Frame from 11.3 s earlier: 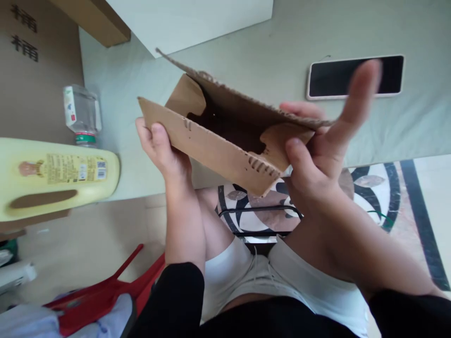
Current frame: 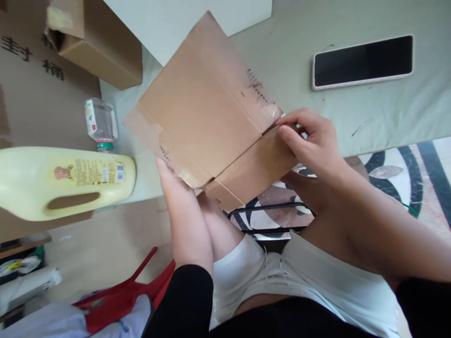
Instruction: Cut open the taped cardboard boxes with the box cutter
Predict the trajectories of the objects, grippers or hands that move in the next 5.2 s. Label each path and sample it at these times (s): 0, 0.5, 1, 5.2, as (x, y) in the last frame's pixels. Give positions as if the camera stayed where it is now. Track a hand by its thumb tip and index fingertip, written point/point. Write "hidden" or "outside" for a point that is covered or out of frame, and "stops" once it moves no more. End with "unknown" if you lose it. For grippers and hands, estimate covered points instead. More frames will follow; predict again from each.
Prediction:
brown cardboard box: (211, 122) (239, 136) (251, 148) hidden
left hand: (157, 140)/(175, 133) (194, 131)/(201, 140) (187, 126)/(206, 135) (133, 158)/(133, 168)
right hand: (278, 128)/(276, 132) (285, 122)/(290, 108) (291, 116)/(294, 122) unknown

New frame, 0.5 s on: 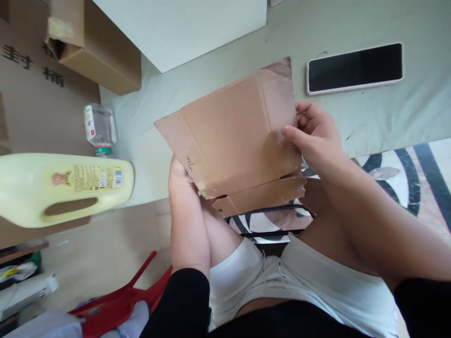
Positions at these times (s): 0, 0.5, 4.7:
brown cardboard box: (236, 141) (247, 152) hidden
left hand: (191, 136)/(199, 145) (185, 132)/(203, 140) (131, 163)/(131, 173)
right hand: (280, 127)/(285, 114) (286, 122)/(289, 127) unknown

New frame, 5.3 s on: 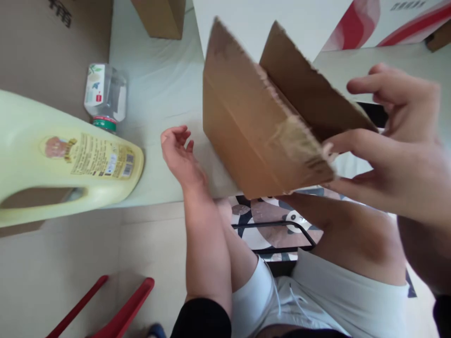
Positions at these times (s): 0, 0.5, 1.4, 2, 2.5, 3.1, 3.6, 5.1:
brown cardboard box: (268, 122) (306, 104) (335, 159) (358, 160) (383, 156) (377, 149) (355, 148) (337, 116)
left hand: (167, 133)/(179, 133) (203, 114)/(202, 105) (253, 118)/(274, 155) (300, 136)/(285, 150) (314, 131)/(287, 147) (220, 127)/(273, 135) (273, 146)/(289, 139) (245, 122)/(240, 109)
right hand: (310, 187)/(319, 155) (347, 163)/(353, 160) unknown

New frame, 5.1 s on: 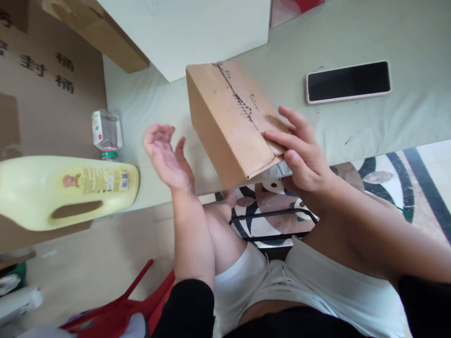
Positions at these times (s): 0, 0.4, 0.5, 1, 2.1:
brown cardboard box: (236, 122) (221, 132) (219, 132) (218, 124) (217, 120)
white box cutter: (271, 123) (271, 123) (271, 123) (271, 123) (287, 125)
right hand: (284, 160)/(265, 135) (263, 184)/(249, 161) (263, 182)/(248, 161) (272, 154)/(260, 138) (280, 149)/(293, 118)

